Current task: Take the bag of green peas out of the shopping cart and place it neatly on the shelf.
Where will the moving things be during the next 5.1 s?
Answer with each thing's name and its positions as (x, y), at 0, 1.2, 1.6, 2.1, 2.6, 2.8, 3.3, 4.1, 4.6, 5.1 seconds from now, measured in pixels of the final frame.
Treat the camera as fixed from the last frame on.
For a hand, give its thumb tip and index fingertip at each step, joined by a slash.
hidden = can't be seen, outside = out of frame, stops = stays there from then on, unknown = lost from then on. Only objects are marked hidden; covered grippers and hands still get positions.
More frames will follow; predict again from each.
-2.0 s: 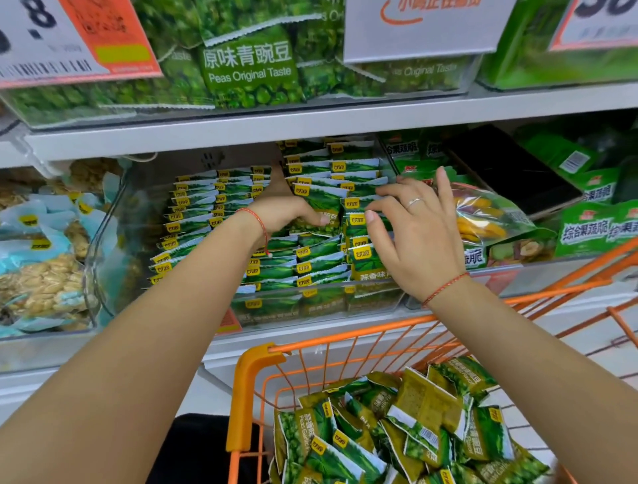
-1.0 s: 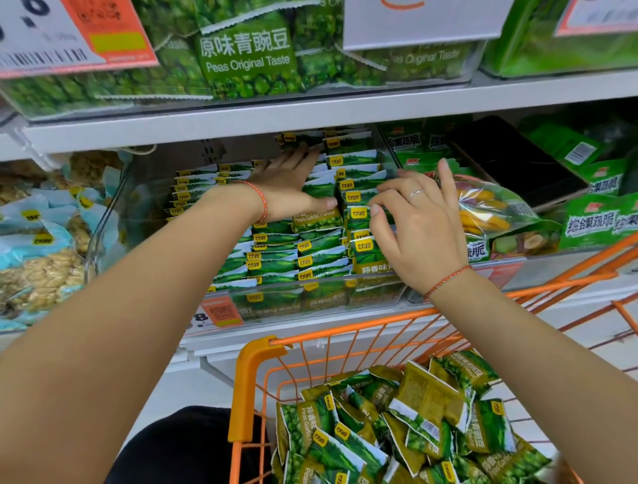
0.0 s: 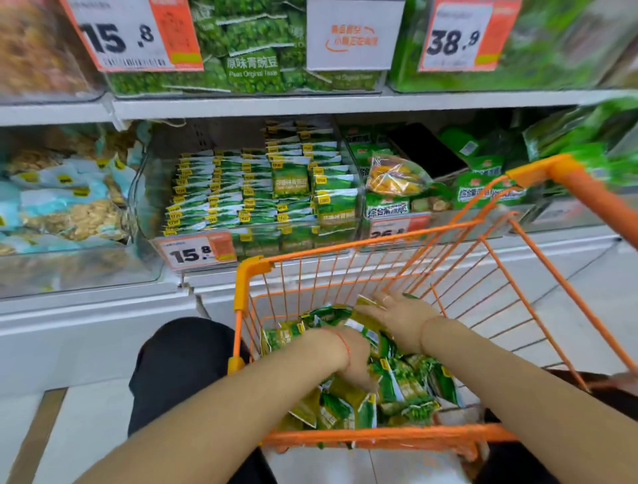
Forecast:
small stack of green pea packets: hidden (361, 267) (364, 271) (377, 278) (371, 278) (368, 278) (362, 278) (361, 281) (367, 258) (358, 235)
left hand: (375, 383)/(348, 360) (367, 257)/(373, 247) (380, 264)/(372, 249) (389, 264)/(379, 233) (348, 330)/(342, 295) (356, 330)/(345, 288) (374, 255)/(377, 263) (375, 254)/(382, 261) (371, 232)/(363, 214) (365, 261)/(348, 175)
right hand: (392, 330)/(353, 299) (386, 277)/(389, 265) (388, 271)/(390, 264) (391, 260)/(383, 266) (398, 319)/(401, 296) (411, 315)/(398, 288) (416, 296)/(385, 278) (399, 278)/(401, 259) (363, 278)/(366, 243) (351, 262)/(360, 227)

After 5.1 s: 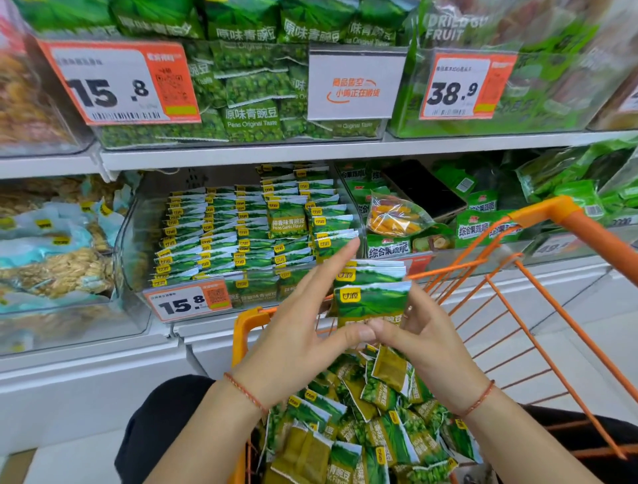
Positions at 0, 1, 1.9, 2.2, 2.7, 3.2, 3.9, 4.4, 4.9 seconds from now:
small stack of green pea packets: (371, 297) (292, 230) (293, 236) stops
small stack of green pea packets: hidden hidden hidden hidden hidden (355, 340) (360, 320) (370, 327) (365, 315)
left hand: (380, 326)/(359, 235) (299, 238)/(294, 203) (299, 235)/(306, 199) (349, 351)/(337, 364) (383, 387)/(366, 378) (363, 336)/(345, 320) (366, 318)/(361, 304) (356, 285)/(362, 282) (373, 301)/(371, 299)
right hand: (364, 326)/(366, 277) (336, 219)/(339, 195) (380, 229)/(369, 214) (374, 313)/(381, 321) (392, 375)/(396, 355) (402, 318)/(399, 308) (415, 302)/(418, 282) (366, 346)/(362, 324) (394, 327)/(392, 283)

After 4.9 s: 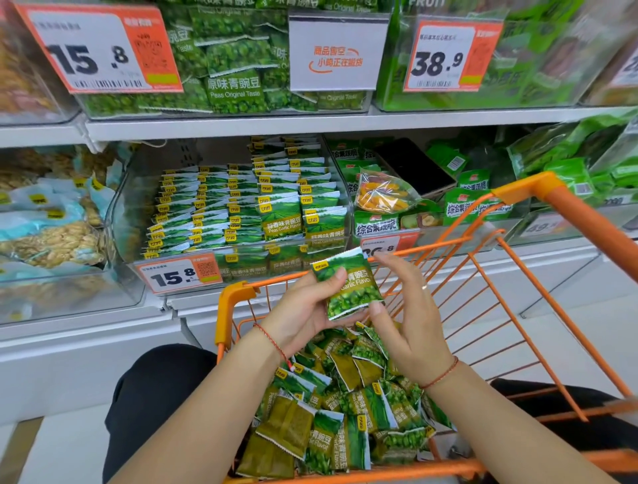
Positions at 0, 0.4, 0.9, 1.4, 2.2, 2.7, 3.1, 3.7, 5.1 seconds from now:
small stack of green pea packets: (347, 284) (350, 283) (314, 263) (275, 213) (290, 221) (291, 225) (290, 227) (293, 227) (285, 230)
left hand: (354, 271)/(356, 272) (355, 289)/(351, 270) (307, 269)/(309, 242) (276, 214)/(270, 197) (288, 211)/(251, 202) (280, 203)/(252, 219) (280, 205)/(266, 225) (281, 222)/(296, 198) (310, 354)/(300, 351)
right hand: (371, 294)/(372, 253) (352, 301)/(354, 276) (319, 277)/(317, 251) (329, 215)/(337, 185) (332, 232)/(340, 193) (334, 233)/(340, 195) (335, 233)/(340, 196) (330, 235)/(337, 193) (308, 424)/(311, 404)

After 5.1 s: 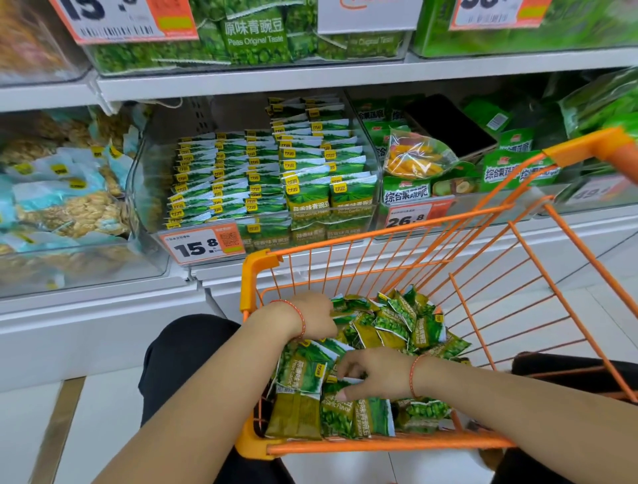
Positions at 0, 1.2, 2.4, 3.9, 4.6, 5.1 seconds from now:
small stack of green pea packets: hidden (382, 295) (377, 294) (375, 323) (360, 307) (357, 299)
left hand: (335, 325)/(325, 322) (363, 275)/(362, 277) (376, 285)/(382, 274) (350, 314)/(356, 288) (364, 328)/(356, 286) (357, 315)/(349, 284)
right hand: (335, 393)/(336, 373) (388, 286)/(382, 272) (389, 291)/(377, 269) (392, 301)/(402, 309) (383, 292)/(379, 305) (377, 359)/(385, 352)

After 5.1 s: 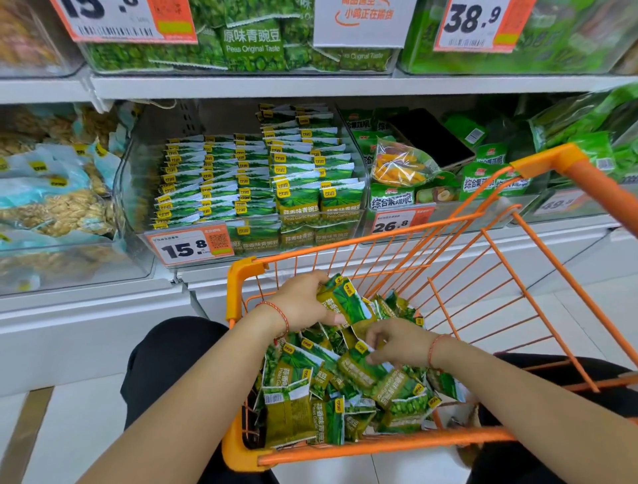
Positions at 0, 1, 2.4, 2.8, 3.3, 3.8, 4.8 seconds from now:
small stack of green pea packets: (345, 300) (366, 286) (249, 113) (243, 111) (245, 119) (250, 121) (247, 128)
left hand: (344, 317)/(337, 286) (366, 298)/(367, 258) (253, 116)/(243, 112) (245, 115)/(230, 108) (241, 132)/(221, 97) (250, 134)/(236, 101) (299, 409)/(299, 356)
right hand: (363, 360)/(371, 352) (359, 309)/(359, 267) (333, 143)/(335, 142) (333, 145)/(334, 146) (333, 146)/(336, 147) (335, 144)/(338, 147) (390, 378)/(390, 350)

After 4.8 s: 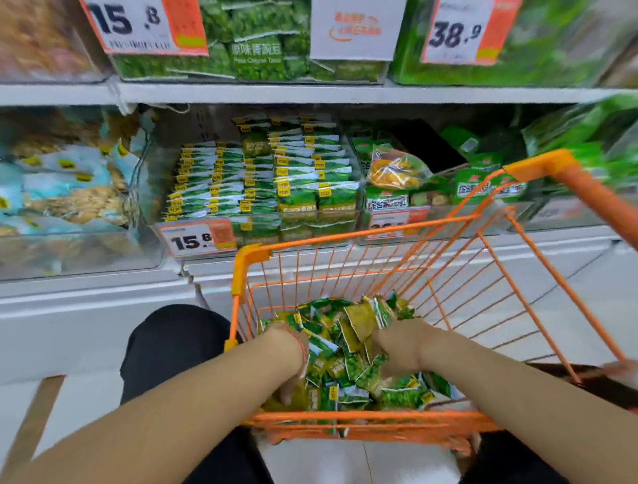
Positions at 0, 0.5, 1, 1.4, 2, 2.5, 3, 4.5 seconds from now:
small stack of green pea packets: hidden (342, 296) (359, 269) (338, 260) (331, 252) (359, 296) (336, 263) (334, 247)
green pea packet with olive back: hidden (350, 281) (373, 243) (356, 246) (372, 266) (362, 289) (336, 263) (334, 247)
green pea packet: hidden (384, 375) (384, 375) (384, 375) (384, 375) (384, 375) (381, 380) (383, 234)
left hand: (289, 398)/(294, 349) (365, 274)/(353, 270) (363, 229)/(360, 240) (322, 211)/(331, 223) (322, 214)/(324, 221) (379, 298)/(375, 292) (360, 250)/(333, 254) (347, 246)/(352, 248)
right hand: (380, 374)/(382, 348) (354, 276)/(347, 272) (382, 241)/(391, 228) (379, 257)/(376, 253) (402, 250)/(391, 249) (395, 269)/(373, 252) (371, 379)/(381, 359) (379, 269)/(381, 257)

